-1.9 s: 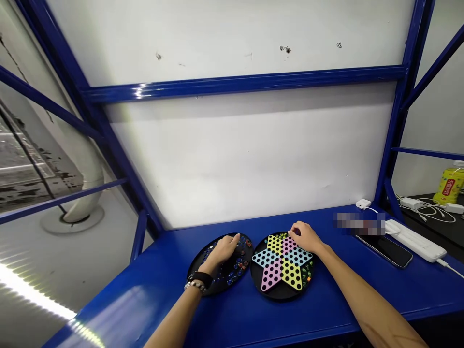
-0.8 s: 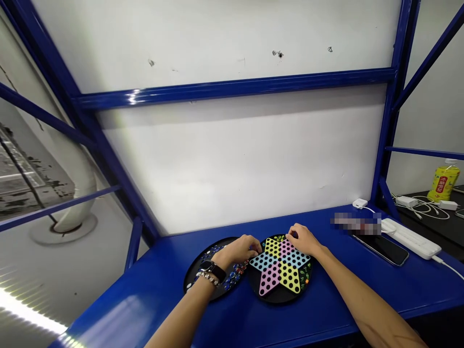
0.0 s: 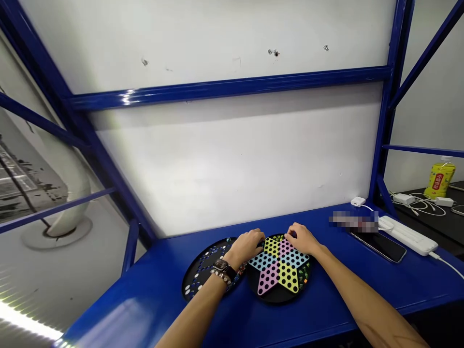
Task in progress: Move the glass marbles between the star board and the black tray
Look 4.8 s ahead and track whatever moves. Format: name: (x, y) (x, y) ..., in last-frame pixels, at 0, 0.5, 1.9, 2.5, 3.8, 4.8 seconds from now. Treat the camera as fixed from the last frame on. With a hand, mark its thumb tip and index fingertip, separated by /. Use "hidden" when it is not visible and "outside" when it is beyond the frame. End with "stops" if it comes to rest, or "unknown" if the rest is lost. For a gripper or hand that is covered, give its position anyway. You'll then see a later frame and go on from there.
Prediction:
left hand: (260, 247)/(265, 244) (258, 250)/(262, 252) (313, 273)/(308, 267) (308, 276)/(307, 281) (311, 274)/(306, 284) (311, 269)/(302, 285)

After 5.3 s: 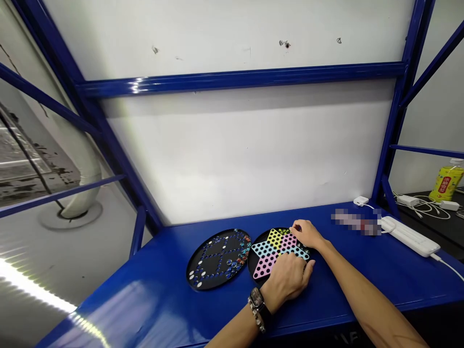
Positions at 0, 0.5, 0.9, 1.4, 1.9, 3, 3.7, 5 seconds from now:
left hand: (311, 261)/(301, 276) (250, 219)/(244, 238) (248, 233)/(243, 246) (268, 227)/(270, 231) (290, 230)/(285, 228) (290, 231)/(286, 229) (291, 232)/(291, 229) (296, 228)/(294, 226)
right hand: (291, 228)/(295, 234) (291, 228)/(295, 235) (291, 228)/(295, 235) (294, 225)/(296, 231) (296, 224)/(299, 232) (293, 231)/(289, 229) (295, 224)/(292, 230) (300, 224)/(299, 229)

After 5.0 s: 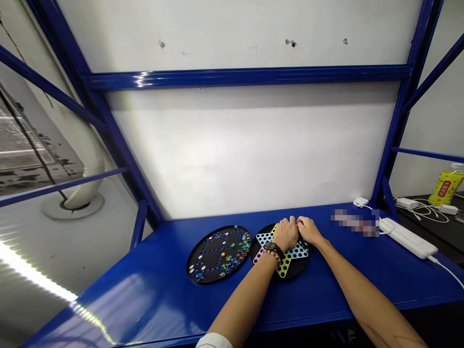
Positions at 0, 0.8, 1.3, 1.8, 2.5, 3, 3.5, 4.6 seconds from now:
right hand: (300, 223)/(298, 228) (300, 223)/(298, 228) (299, 222)/(297, 228) (299, 222)/(295, 228) (298, 222)/(294, 228) (298, 222)/(293, 228) (298, 222)/(293, 228) (304, 213)/(300, 219)

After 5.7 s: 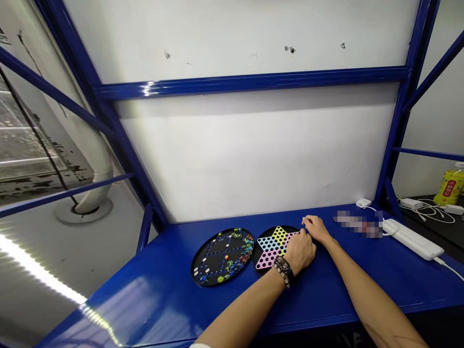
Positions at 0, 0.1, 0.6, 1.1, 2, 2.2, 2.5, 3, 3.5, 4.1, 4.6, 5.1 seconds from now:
round black board with colorful star: (282, 252) (282, 252) (282, 252) (282, 252) (282, 252) (282, 252) (282, 252) (282, 252) (285, 253) (290, 248) (291, 249) (296, 254)
left hand: (311, 245)/(308, 252) (311, 246)/(307, 252) (312, 244)/(308, 252) (309, 244)/(309, 252) (309, 239)/(306, 244) (289, 228)/(290, 227) (237, 232)/(235, 236) (245, 232)/(243, 237) (276, 240)/(277, 232) (268, 241)/(274, 231) (269, 241)/(276, 231) (243, 226)/(249, 220)
right hand: (303, 218)/(303, 226) (303, 218)/(303, 227) (303, 220)/(302, 228) (302, 219)/(302, 228) (303, 215)/(302, 228) (304, 215)/(303, 227) (303, 215)/(303, 229) (303, 216)/(302, 229) (298, 227)/(295, 226) (304, 225)/(301, 225) (301, 227)/(300, 224) (305, 228)/(298, 226)

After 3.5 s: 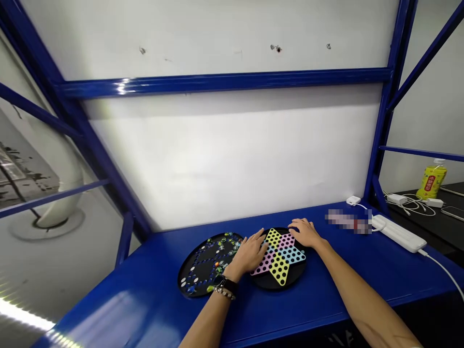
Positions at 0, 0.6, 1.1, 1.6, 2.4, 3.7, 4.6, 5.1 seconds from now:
round black board with colorful star: (278, 256) (283, 251) (284, 252) (289, 256) stops
left hand: (268, 243)/(269, 235) (260, 245)/(266, 234) (261, 245)/(268, 234) (234, 232)/(240, 225) (229, 264)/(229, 269) (234, 272)/(235, 272) (264, 271)/(262, 272) (265, 265)/(265, 265)

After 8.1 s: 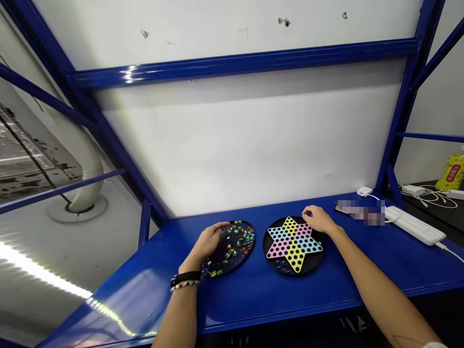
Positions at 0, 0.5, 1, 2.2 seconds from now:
left hand: (221, 230)/(228, 223) (209, 252)/(213, 245) (216, 270)/(211, 269) (228, 251)/(230, 250)
right hand: (304, 216)/(303, 219) (293, 228)/(296, 218) stops

